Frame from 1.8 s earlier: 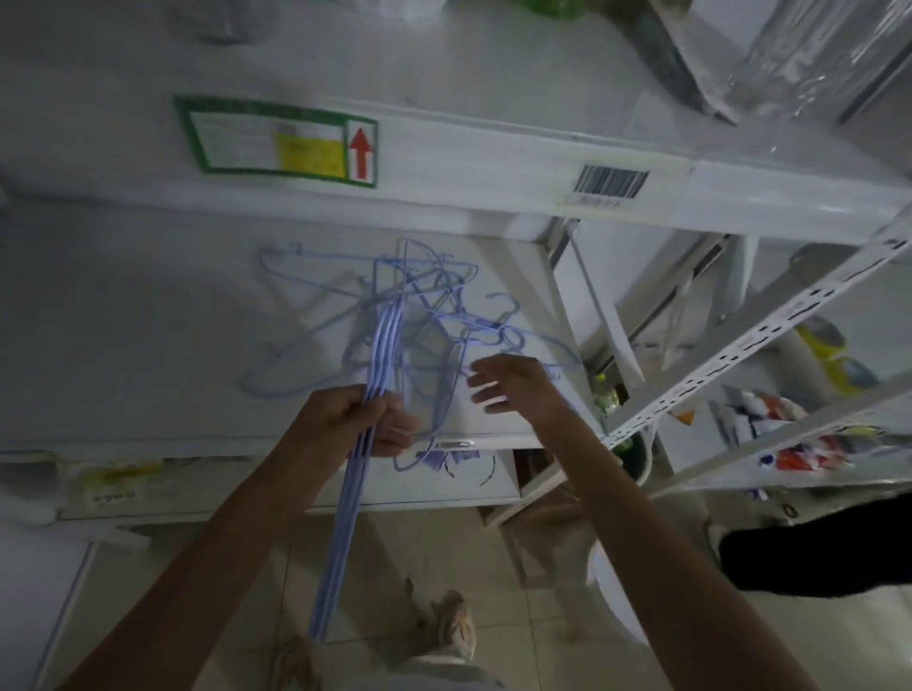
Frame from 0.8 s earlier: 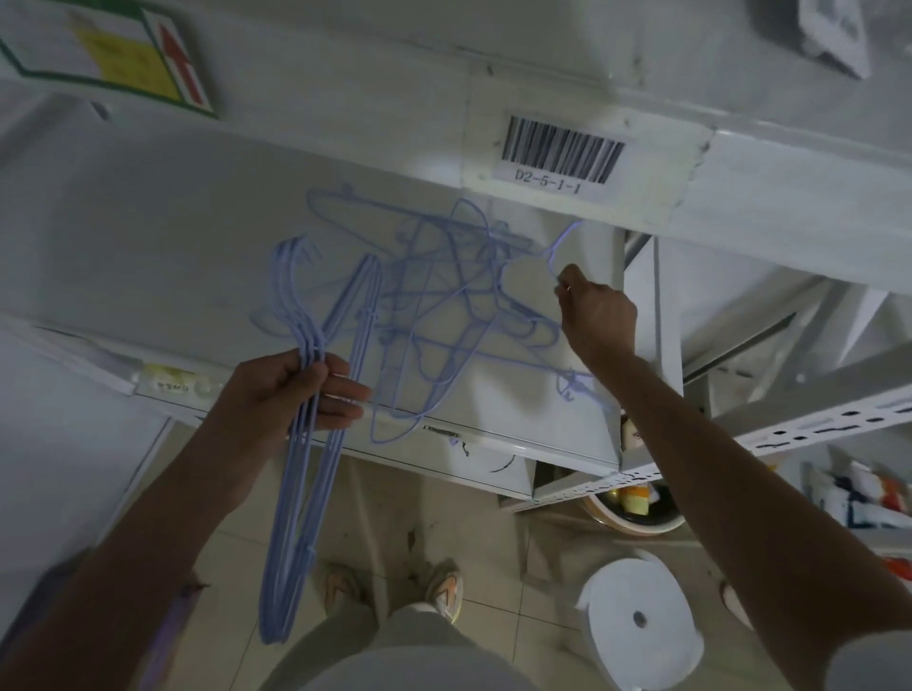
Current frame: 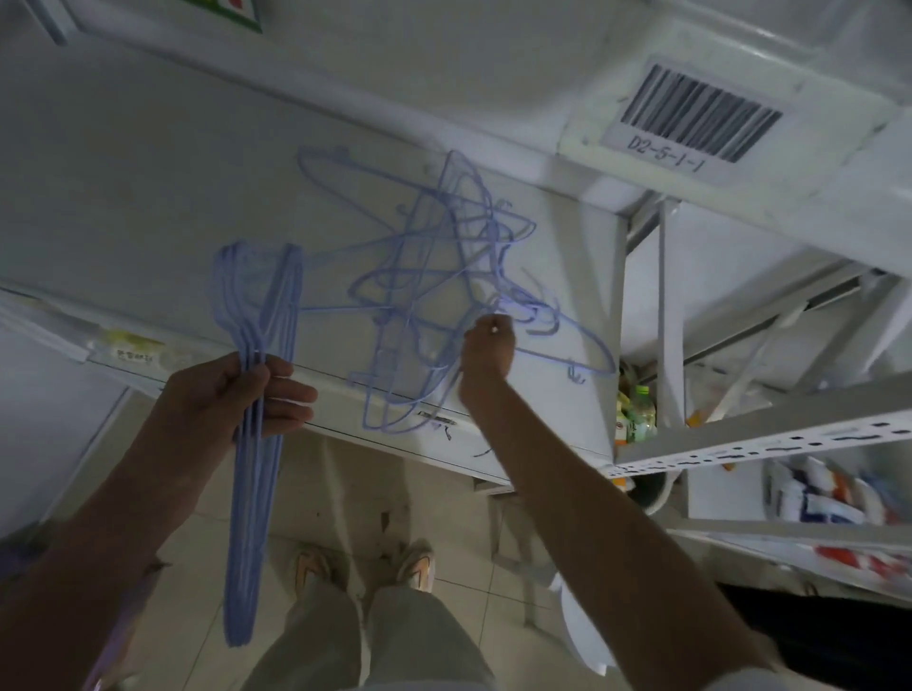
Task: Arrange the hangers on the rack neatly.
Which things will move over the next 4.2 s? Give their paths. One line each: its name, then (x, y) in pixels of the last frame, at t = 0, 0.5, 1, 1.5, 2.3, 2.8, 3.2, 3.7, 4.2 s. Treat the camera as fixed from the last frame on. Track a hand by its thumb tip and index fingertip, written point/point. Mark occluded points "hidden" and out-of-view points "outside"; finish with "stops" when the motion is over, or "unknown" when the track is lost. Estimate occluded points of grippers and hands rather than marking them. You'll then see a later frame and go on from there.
bunch of blue hangers: (259, 435) (235, 438) (253, 396) (264, 422) (251, 461) (177, 434) (91, 419) (84, 403) (225, 354)
blue plastic hanger: (442, 299) (429, 308) (304, 383) hidden hidden hidden hidden hidden hidden
blue plastic hanger: hidden hidden (407, 294) (407, 294) (421, 305) (418, 319) (369, 352) (319, 406) (263, 401)
left hand: (258, 371)/(292, 374) (237, 368)/(271, 372) (261, 319)/(285, 329) (275, 338)/(301, 333) (271, 378)/(298, 361) (206, 348)/(239, 334) (109, 322)/(149, 308) (107, 302)/(136, 293) (237, 286)/(251, 285)
right hand: (481, 328)/(475, 326) (465, 314)/(457, 311) (324, 364)/(296, 357) (416, 335)/(396, 338) (492, 323)/(478, 287) (469, 325)/(467, 335) (419, 329)/(435, 355) (395, 327)/(378, 340) (294, 295)/(284, 298)

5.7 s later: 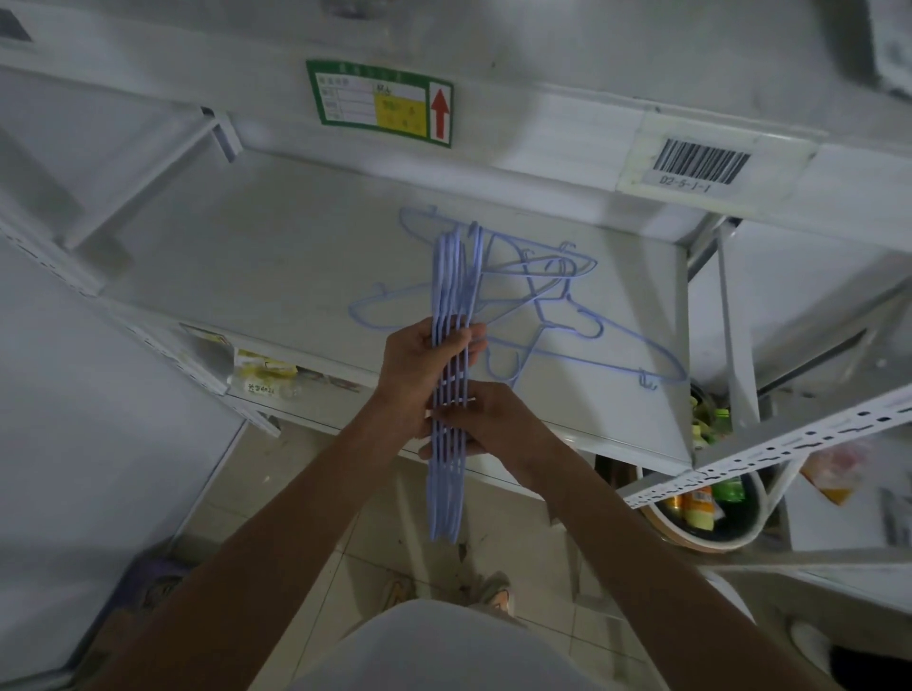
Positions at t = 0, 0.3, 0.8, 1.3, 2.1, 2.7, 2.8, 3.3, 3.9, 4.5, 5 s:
bunch of blue hangers: (452, 382) (462, 384) (468, 378) (402, 373) (316, 355) (289, 352) (280, 360) (253, 388) (251, 384) (238, 356) (260, 331)
blue plastic hanger: (496, 249) (496, 249) (496, 249) (496, 249) (496, 249) (475, 248) (468, 257) (457, 308) (456, 303) (474, 315) (436, 340)
blue plastic hanger: (477, 302) (477, 302) (477, 302) (477, 302) (477, 302) (477, 302) (477, 302) (477, 302) (477, 302) (480, 313) (440, 339)
left hand: (467, 332)/(473, 328) (486, 329)/(501, 334) (481, 317)/(490, 326) (419, 305)/(435, 317) (332, 298)/(350, 307) (305, 303)/(326, 312) (298, 307)/(318, 315) (277, 332)/(297, 339) (264, 315)/(291, 325) (258, 287)/(286, 300) (284, 270)/(304, 283)
right hand: (437, 411)/(429, 407) (450, 409)/(441, 410) (453, 387)/(444, 397) (450, 379)/(435, 405) (466, 313)/(481, 312) (456, 281)/(476, 293) (468, 283)/(489, 300) (477, 371)/(487, 376) (475, 342)/(485, 339) (478, 344)/(492, 358) (482, 348)/(480, 350)

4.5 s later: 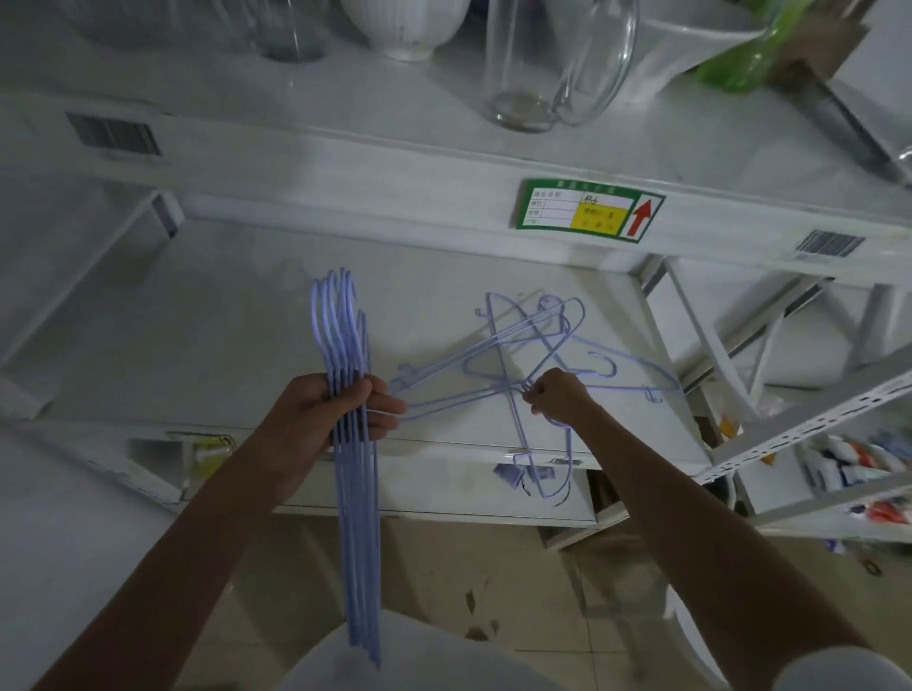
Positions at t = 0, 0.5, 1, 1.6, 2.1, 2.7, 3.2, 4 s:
bunch of blue hangers: (353, 463) (359, 429) (423, 404) (421, 419) (423, 396) (418, 350) (397, 346) (408, 348)
blue plastic hanger: (492, 363) (465, 395) (456, 414) (456, 436) hidden hidden hidden hidden
blue plastic hanger: (492, 360) (464, 392) (453, 415) (451, 438) hidden hidden hidden hidden
left hand: (366, 384)/(387, 391) (378, 360)/(395, 368) (454, 349)/(459, 349) (462, 363)/(458, 359) (441, 355)/(448, 345) (427, 295)/(440, 299) (412, 310)/(418, 314) (417, 309)/(424, 319)
right hand: (528, 394)/(539, 404) (545, 398)/(540, 400) (501, 325)/(492, 324) (445, 325)/(469, 325) (443, 348)/(431, 395) (405, 353)/(394, 361) (381, 356)/(362, 369) (435, 366)/(424, 382)

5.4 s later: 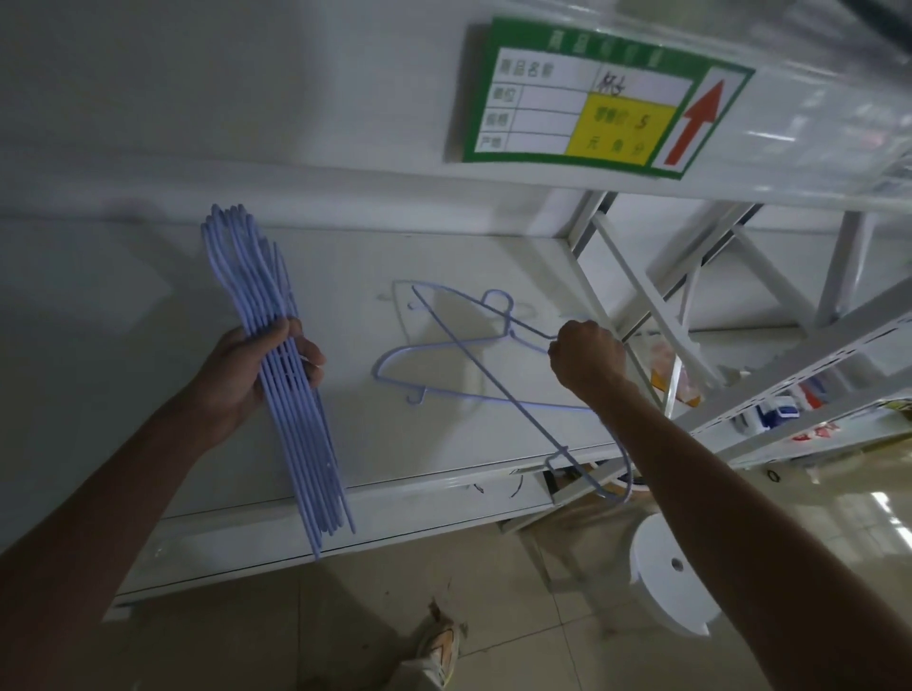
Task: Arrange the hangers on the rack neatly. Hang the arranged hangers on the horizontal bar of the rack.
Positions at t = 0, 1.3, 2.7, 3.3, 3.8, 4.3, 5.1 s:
bunch of blue hangers: (288, 385) (303, 378) (331, 356) (326, 361) (346, 323) (353, 323) (362, 326)
blue plastic hanger: (530, 378) (484, 361) (379, 389) hidden hidden hidden hidden
blue plastic hanger: (499, 373) (491, 366) (370, 391) hidden hidden hidden hidden
left hand: (285, 322)/(302, 336) (301, 321)/(317, 334) (338, 300)/(347, 301) (346, 313)/(351, 311) (343, 286)/(351, 283) (371, 299)/(368, 298) (383, 297)/(390, 298)
right hand: (565, 343)/(570, 347) (503, 326)/(511, 349) (360, 322)/(350, 341) (305, 390)/(285, 408) (373, 353)/(370, 364) (470, 295)/(433, 339) (551, 374)/(511, 353)

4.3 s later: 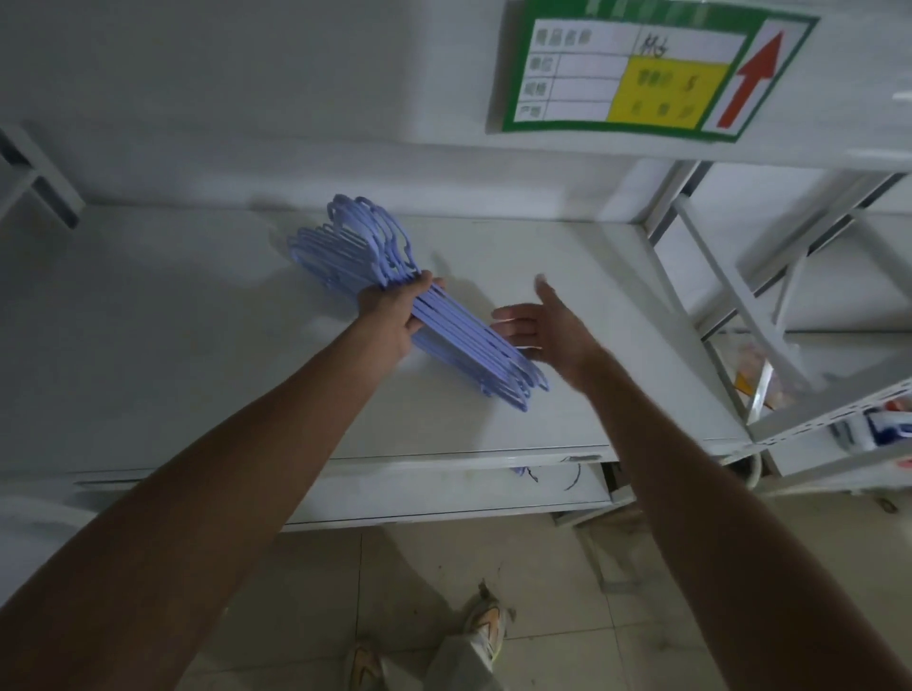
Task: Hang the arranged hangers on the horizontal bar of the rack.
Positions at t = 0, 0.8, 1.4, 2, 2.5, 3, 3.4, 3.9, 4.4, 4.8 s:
bunch of blue hangers: (416, 302) (424, 305) (424, 293) (427, 295) (423, 295) (413, 326) stops
left hand: (434, 279)/(432, 279) (445, 278)/(452, 279) (466, 271)/(471, 274) (465, 271)/(471, 288) (348, 248)/(337, 250) (394, 313)/(370, 297) (367, 284)/(366, 291) (398, 275)/(381, 303) (402, 274)/(380, 305) (401, 281)/(378, 315)
right hand: (530, 278)/(492, 321) (610, 362)/(570, 339) (539, 309)/(512, 326) (470, 288)/(488, 326) (480, 288)/(498, 322) (480, 305)/(501, 338) (469, 294)/(469, 314) (456, 285)/(459, 308) (449, 286)/(454, 306) (449, 291)/(451, 308)

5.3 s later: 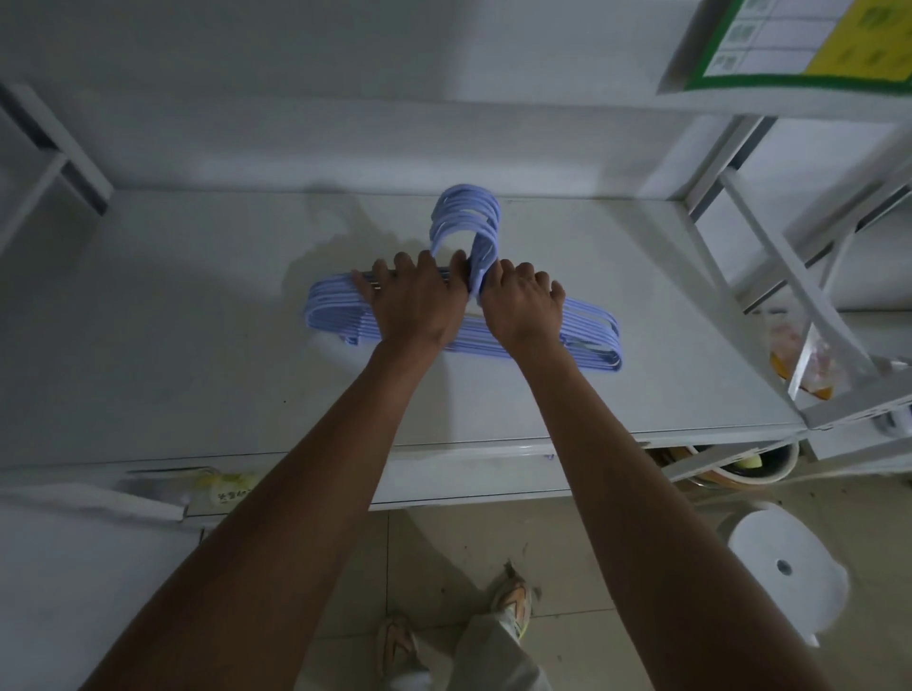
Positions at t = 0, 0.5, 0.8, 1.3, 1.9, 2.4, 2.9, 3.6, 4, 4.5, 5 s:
bunch of blue hangers: (467, 306) (466, 299) (468, 304) (463, 309) (465, 310) (455, 348) outside outside outside (68, 499) (102, 369)
left hand: (454, 267)/(428, 277) (423, 261)/(419, 258) (428, 269)/(418, 276) (441, 303)/(417, 273) (441, 308)/(414, 276) (432, 298)/(381, 334) outside outside outside outside (36, 335)/(27, 403)
right hand: (503, 281)/(504, 283) (506, 275)/(504, 280) (509, 277)/(508, 291) (495, 302)/(507, 294) (491, 305)/(516, 293) (468, 277)/(512, 314) (120, 685)/(301, 582) outside/(141, 667) outside/(98, 536) (22, 434)/(134, 430) (84, 313)/(165, 338)

